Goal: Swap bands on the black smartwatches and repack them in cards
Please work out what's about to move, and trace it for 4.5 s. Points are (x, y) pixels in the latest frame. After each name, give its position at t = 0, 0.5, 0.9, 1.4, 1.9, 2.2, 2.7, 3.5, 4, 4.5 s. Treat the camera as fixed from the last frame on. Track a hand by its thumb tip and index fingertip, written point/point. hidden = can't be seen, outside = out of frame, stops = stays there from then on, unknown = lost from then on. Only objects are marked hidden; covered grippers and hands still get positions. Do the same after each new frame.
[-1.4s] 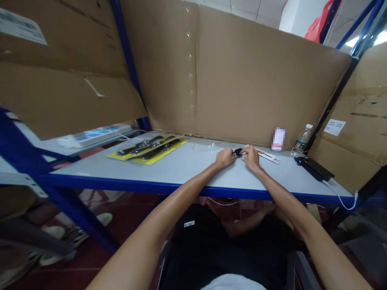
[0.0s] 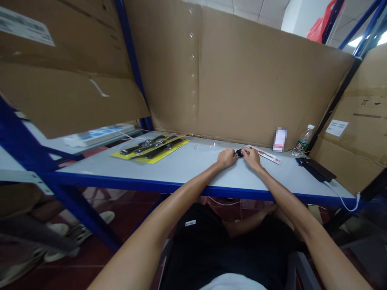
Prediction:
black smartwatch with band: (239, 152) (239, 153) (240, 152) (239, 148) (237, 151) (234, 150) (230, 151) (230, 150) (223, 149) (223, 149)
left hand: (236, 155)/(234, 157) (237, 155)/(235, 157) (237, 155)/(235, 157) (236, 153)/(233, 155) (234, 153)/(231, 156) (229, 152)/(226, 153) (220, 146)/(217, 145) (223, 152)/(223, 151) (215, 150)/(216, 148) (214, 150)/(216, 149)
right hand: (243, 150)/(241, 153) (247, 155)/(242, 155) (245, 156)/(243, 152) (248, 157)/(245, 156) (253, 155)/(250, 155) (254, 155)/(251, 155) (255, 154)/(251, 154) (254, 154)/(253, 153) (245, 156)/(246, 155) (242, 157)/(245, 153)

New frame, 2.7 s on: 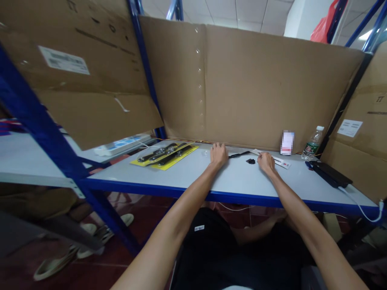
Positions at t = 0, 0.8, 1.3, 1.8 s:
left hand: (227, 151)/(224, 150) (230, 157)/(230, 156) (221, 155)/(223, 153) (221, 155)/(223, 154)
right hand: (261, 158)/(258, 158) (260, 158)/(259, 157) (251, 160)/(252, 159) (249, 161)/(251, 157)

